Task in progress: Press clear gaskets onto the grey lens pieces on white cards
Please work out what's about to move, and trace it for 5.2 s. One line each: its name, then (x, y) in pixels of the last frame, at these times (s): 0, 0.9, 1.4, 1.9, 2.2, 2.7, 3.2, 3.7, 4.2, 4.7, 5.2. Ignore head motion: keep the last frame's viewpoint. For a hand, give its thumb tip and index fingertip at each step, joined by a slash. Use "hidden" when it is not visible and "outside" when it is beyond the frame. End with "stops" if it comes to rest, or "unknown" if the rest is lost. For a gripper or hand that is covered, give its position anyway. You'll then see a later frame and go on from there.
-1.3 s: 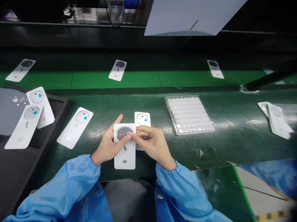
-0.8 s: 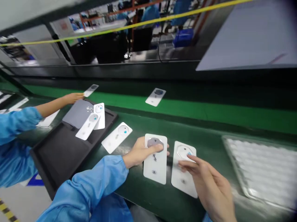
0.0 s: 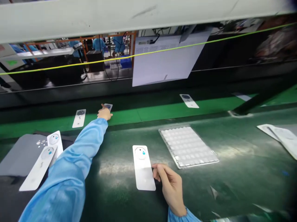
white card with grey lens: (107, 110) (87, 154) stops
clear plastic tray with white liner: (188, 146) (188, 146) (185, 143) (188, 140) (177, 136) (173, 131) (174, 128) (174, 126) (181, 124) (186, 125) (187, 129)
left hand: (113, 113)/(104, 105) (136, 159)/(134, 145) (177, 165)/(172, 142) (155, 168)/(149, 144) (149, 168)/(139, 144) (172, 157)/(149, 131) (169, 157)/(148, 132) (155, 139)/(142, 124) (162, 150)/(149, 130) (165, 157)/(149, 128) (165, 157)/(151, 127)
right hand: (158, 166)/(152, 171) (218, 148)/(215, 152) (214, 147)/(213, 149) (215, 140)/(207, 142) (203, 135)/(198, 137) (193, 132)/(193, 131) (187, 133)/(192, 130) (198, 138)/(202, 134) (204, 141)/(207, 135) (209, 144)/(214, 138) (208, 149)/(211, 143)

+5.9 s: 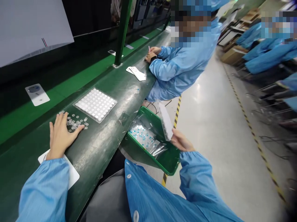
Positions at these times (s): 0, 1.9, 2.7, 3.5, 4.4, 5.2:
white card with grey lens: (37, 94) (3, 123) (52, 195) (45, 209) (52, 199) (56, 198)
left hand: (83, 124)/(69, 112) (19, 126)/(21, 124) (49, 174)/(51, 174) (58, 180)/(59, 181) (54, 177)/(60, 168) (55, 178)/(31, 169)
right hand: (169, 130)/(166, 130) (73, 152)/(68, 153) (42, 176)/(38, 175) (57, 177)/(51, 182) (147, 135)/(151, 135) (78, 131)/(84, 133)

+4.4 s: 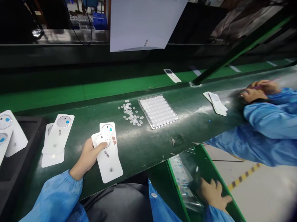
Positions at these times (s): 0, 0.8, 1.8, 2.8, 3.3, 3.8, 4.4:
white card with grey lens: (110, 136) (110, 136) (110, 136) (110, 136) (110, 136) (110, 136) (113, 156)
white card with grey lens: (108, 157) (106, 158) (98, 155) (99, 157) (100, 152) (84, 85) (29, 101)
small clear gasket: hidden (139, 125) (111, 141) (107, 143) hidden hidden hidden
left hand: (110, 142)/(111, 138) (108, 142)/(94, 124) (113, 147)/(112, 139) (107, 147)/(89, 125) (103, 135)/(95, 122) (108, 102)/(102, 87) (113, 147)/(109, 123)
right hand: (195, 170)/(199, 174) (138, 120)/(138, 124) (110, 143)/(113, 148) (106, 143)/(113, 143) (128, 138)/(117, 139) (137, 138)/(131, 141) (114, 152)/(113, 138)

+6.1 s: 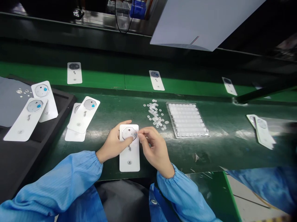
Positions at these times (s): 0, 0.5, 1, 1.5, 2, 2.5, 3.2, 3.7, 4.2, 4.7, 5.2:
white card with grey lens: (129, 148) (131, 147) (132, 147) (134, 145) (137, 147) (136, 150) (135, 151) (135, 150) (135, 150) (130, 125) (129, 66)
white card with grey lens: (156, 80) (156, 80) (156, 80) (156, 80) (156, 80) (156, 80) (156, 80) (156, 80) (156, 80) (156, 80) (99, 71)
small clear gasket: hidden hidden (163, 129) (155, 175) (149, 150) (143, 145) (140, 140) (139, 140) (138, 140) hidden hidden
left hand: (135, 138)/(131, 122) (137, 135)/(129, 120) (138, 136)/(129, 119) (137, 135)/(123, 114) (139, 142)/(143, 139) (142, 147)/(145, 143) (141, 146)/(142, 127) (141, 146)/(131, 116) (139, 143)/(126, 115) (128, 111)/(116, 95) (106, 79)/(94, 64)

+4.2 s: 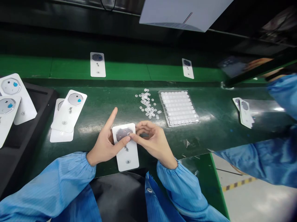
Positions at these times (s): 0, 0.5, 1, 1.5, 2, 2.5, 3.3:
white card with grey lens: (126, 147) (119, 120) (113, 50) stops
white card with grey lens: (97, 64) (97, 64) (79, 60) (118, 135) (114, 142) (117, 141) (121, 143)
left hand: (131, 137)/(116, 109) (117, 104)/(103, 87) (91, 69)/(74, 51) (123, 125)/(122, 121) (122, 128)/(120, 128) (121, 130)/(122, 134) (125, 132)/(125, 131)
right hand: (128, 136)/(134, 134) (123, 121)/(121, 116) (122, 86)/(122, 83) (122, 141)/(116, 144) (127, 133)/(119, 126) (125, 129)/(120, 128) (128, 127)/(124, 128)

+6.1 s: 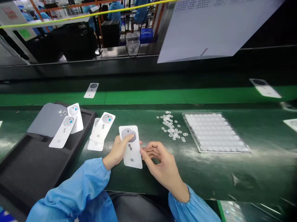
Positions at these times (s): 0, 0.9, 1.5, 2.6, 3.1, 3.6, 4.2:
white card with grey lens: (131, 147) (131, 151) (135, 152) (136, 153) (138, 152) stops
small clear gasket: hidden hidden hidden hidden hidden (185, 141) (181, 147)
left hand: (136, 134)/(137, 139) (139, 145)/(136, 151) (143, 147)/(143, 149) (143, 145)/(144, 145) (144, 142)/(142, 141) stops
right hand: (142, 152)/(147, 152) (142, 142)/(138, 141) (147, 142)/(145, 140) (175, 148)/(173, 153) (265, 216)/(258, 215) (187, 148)/(182, 142) (183, 148)/(181, 152)

